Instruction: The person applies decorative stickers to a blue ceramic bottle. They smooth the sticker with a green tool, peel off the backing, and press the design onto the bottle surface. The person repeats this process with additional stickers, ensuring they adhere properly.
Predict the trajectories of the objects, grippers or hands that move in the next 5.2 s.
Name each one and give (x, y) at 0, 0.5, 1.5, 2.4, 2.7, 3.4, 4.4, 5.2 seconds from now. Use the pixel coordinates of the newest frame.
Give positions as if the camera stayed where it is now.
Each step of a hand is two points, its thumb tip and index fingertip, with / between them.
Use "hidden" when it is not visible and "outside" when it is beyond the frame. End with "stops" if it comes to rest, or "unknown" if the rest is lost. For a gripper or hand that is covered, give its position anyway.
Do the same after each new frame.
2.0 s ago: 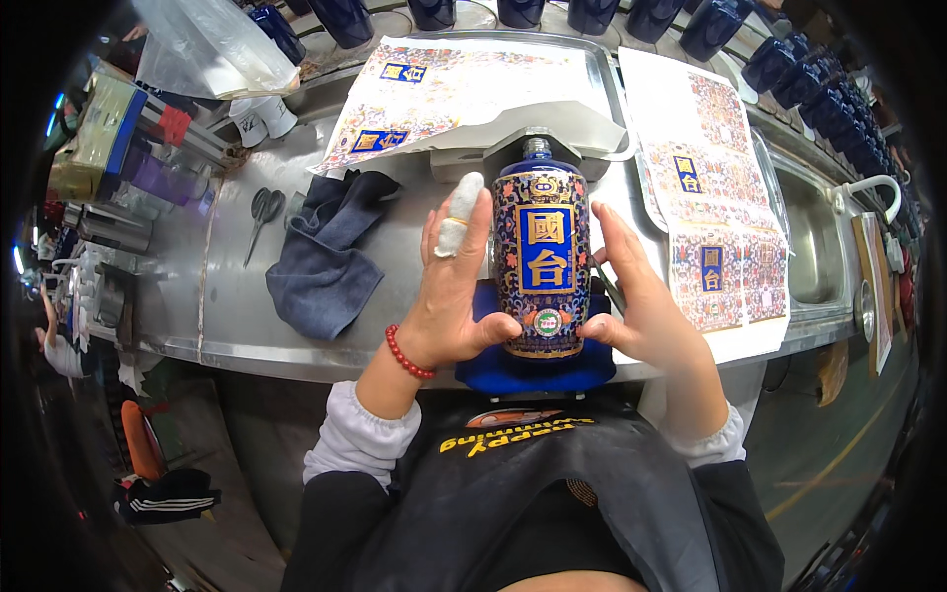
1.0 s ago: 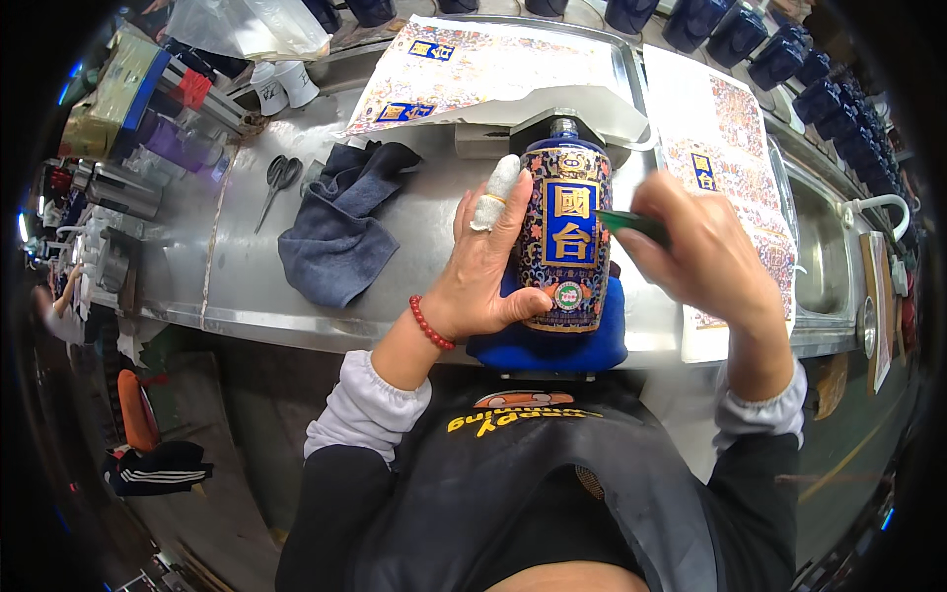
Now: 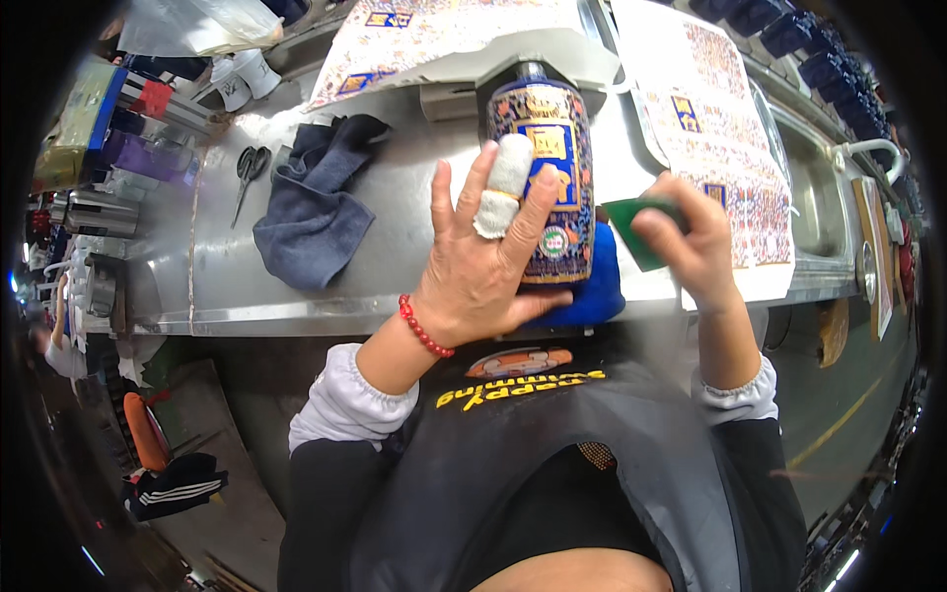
green scraper card: (642, 231) (641, 234) hidden hidden (586, 175) (648, 173) (618, 139) hidden
left hand: (558, 300)/(557, 181) (550, 284)/(577, 212) (525, 279)/(484, 161) (535, 244)/(481, 135) (540, 233)/(494, 116) (581, 281)/(569, 114) (555, 215)/(543, 110) (527, 220)/(482, 110)
right hand: (633, 221)/(638, 215) (649, 213)/(642, 198) (579, 270)/(584, 189) (574, 227)/(588, 146) (594, 185)/(593, 148) (646, 149)/(647, 140) (620, 107)/(612, 94) (621, 153)/(577, 93)

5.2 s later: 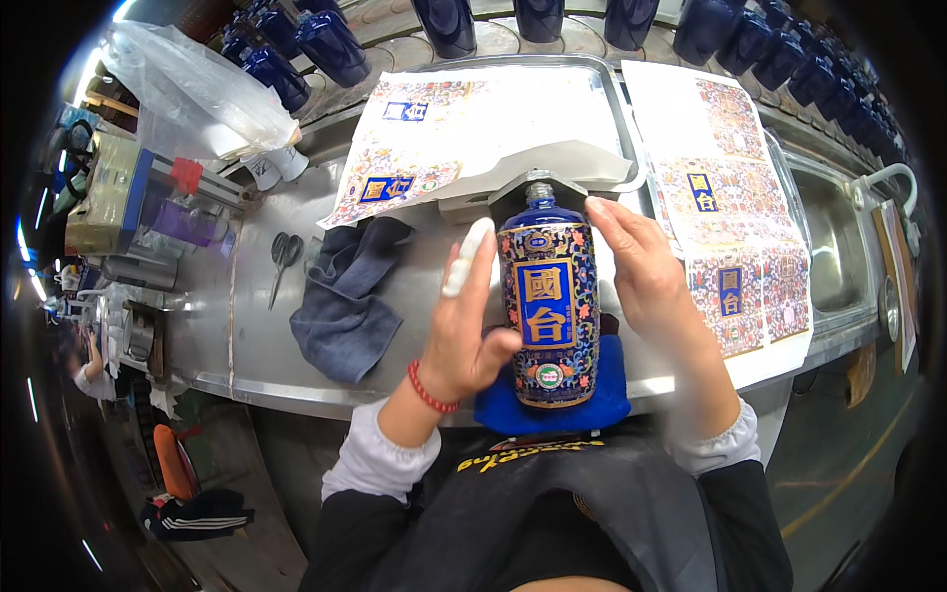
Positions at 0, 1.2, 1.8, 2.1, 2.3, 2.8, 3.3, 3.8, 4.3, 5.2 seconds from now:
left hand: (534, 353)/(494, 235) (559, 399)/(507, 304) (550, 388)/(577, 346) (547, 388)/(576, 352) (579, 431)/(596, 372) (595, 403)/(572, 290) (595, 355)/(551, 231) (603, 368)/(562, 247) (584, 322)/(551, 224) (581, 314)/(556, 220)
right hand: (632, 259)/(587, 207) (621, 267)/(604, 221) (608, 348)/(611, 289) (606, 361)/(609, 301) (608, 357)/(611, 301) (611, 344)/(616, 289) (617, 334)/(622, 282) (619, 335)/(624, 285) (628, 331)/(635, 281) (629, 329)/(636, 277)

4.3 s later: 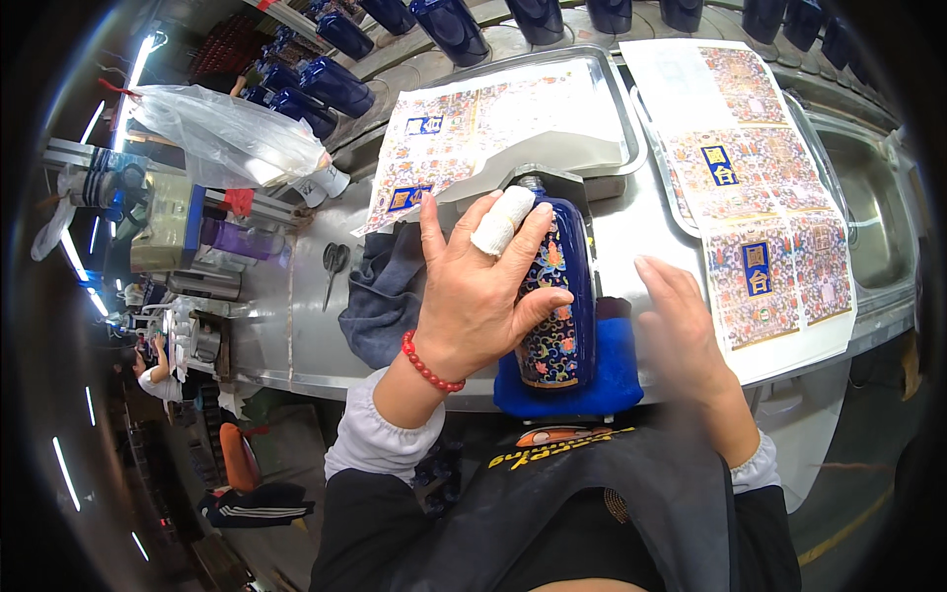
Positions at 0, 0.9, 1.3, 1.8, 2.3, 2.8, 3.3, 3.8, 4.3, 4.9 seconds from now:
left hand: (575, 304)/(540, 213) (574, 296)/(543, 209) (594, 330)/(554, 220) (609, 382)/(572, 268) (620, 412)/(600, 312) (607, 430)/(589, 338) (588, 428)/(571, 347) (589, 426)/(571, 338) (624, 410)/(610, 315) (573, 371)/(574, 310)
right hand: (636, 315)/(641, 262) (637, 312)/(642, 259) (641, 312)/(645, 260) (641, 319)/(645, 266) (647, 326)/(650, 273) (650, 331)/(655, 279) (650, 334)/(657, 282) (652, 334)/(661, 282) (655, 329)/(663, 277) (655, 322)/(658, 290)

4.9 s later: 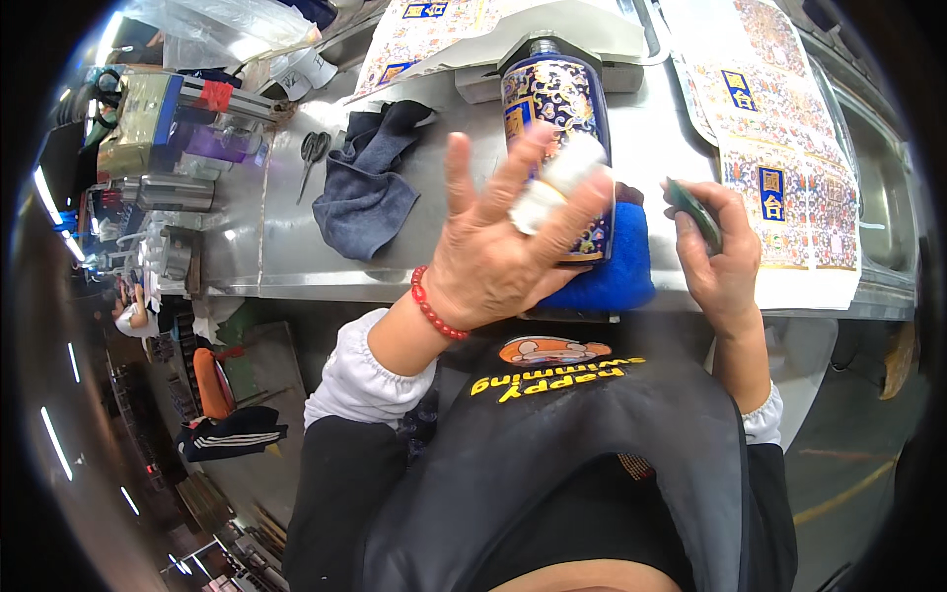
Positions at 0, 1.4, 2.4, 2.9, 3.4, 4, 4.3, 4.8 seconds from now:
blue ceramic bottle with floral decal: (558, 148) (582, 155) (557, 153) (567, 156) (572, 153) (559, 153) stops
green scraper card: (691, 215) (666, 266) (665, 217) (606, 299) (645, 244) (662, 243) (647, 238) (642, 240)
left hand: (579, 258)/(590, 177) (586, 273)/(525, 149) (544, 247)/(510, 146) (527, 230)/(509, 147) (539, 230)/(515, 152) (594, 307)/(537, 162) (601, 297)/(527, 152) (598, 275)/(557, 121)
right hand: (671, 216)/(678, 181) (649, 274)/(650, 253) (661, 233)/(659, 207) (622, 292)/(604, 270) (638, 256)/(630, 228) (653, 233)/(657, 213) (637, 217)/(645, 201) (636, 220)/(644, 204)

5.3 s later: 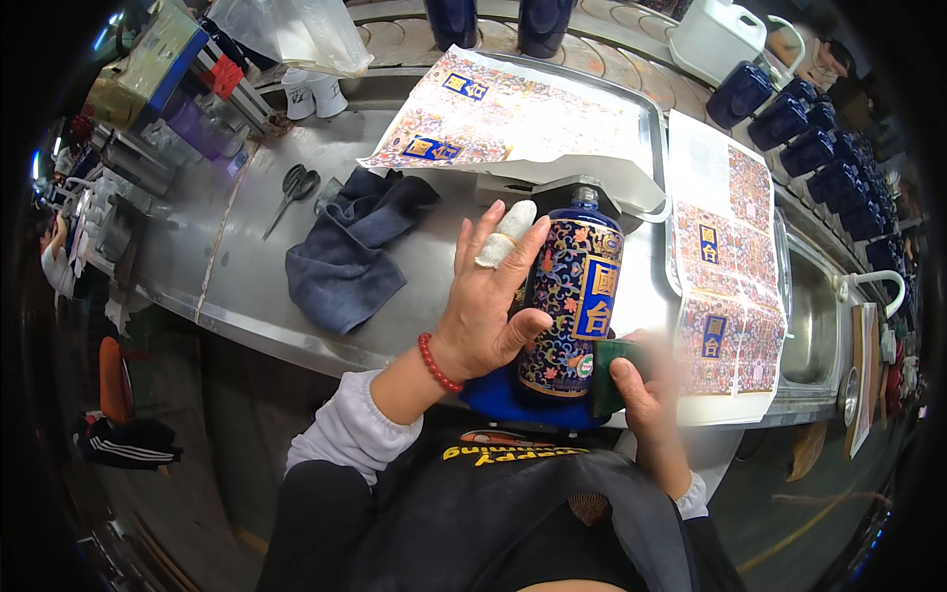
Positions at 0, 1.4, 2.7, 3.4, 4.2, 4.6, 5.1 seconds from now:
green scraper card: (614, 374) (616, 377) (644, 365) (585, 413) (623, 366) stops
left hand: (558, 335)/(544, 223) (547, 335)/(526, 232) (552, 380)/(522, 268) (551, 382)/(516, 266) (572, 288)/(554, 223) (561, 225)/(555, 215) (564, 226)/(548, 221)
right hand: (612, 362)/(616, 349) (620, 362)/(624, 350) (618, 377)/(625, 354) (592, 420)/(595, 404) (626, 351)/(629, 344) stops

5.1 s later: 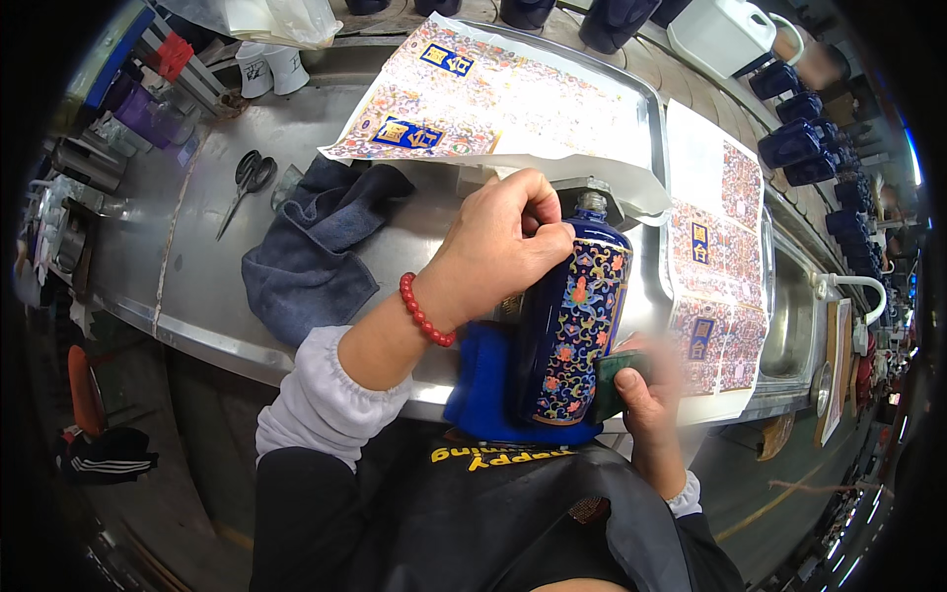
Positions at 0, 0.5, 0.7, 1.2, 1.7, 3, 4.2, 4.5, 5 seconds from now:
green scraper card: (616, 383) (615, 384) (615, 384) (615, 383) (613, 383) hidden (609, 306) (555, 377) (575, 408)
left hand: (565, 235)/(546, 226) (564, 232)/(545, 227) (566, 230)/(546, 226) (544, 225)/(550, 215) (526, 257)/(567, 238) (524, 266)/(575, 236) (555, 389)/(523, 259) (538, 405)/(523, 313) (539, 410)/(511, 295)

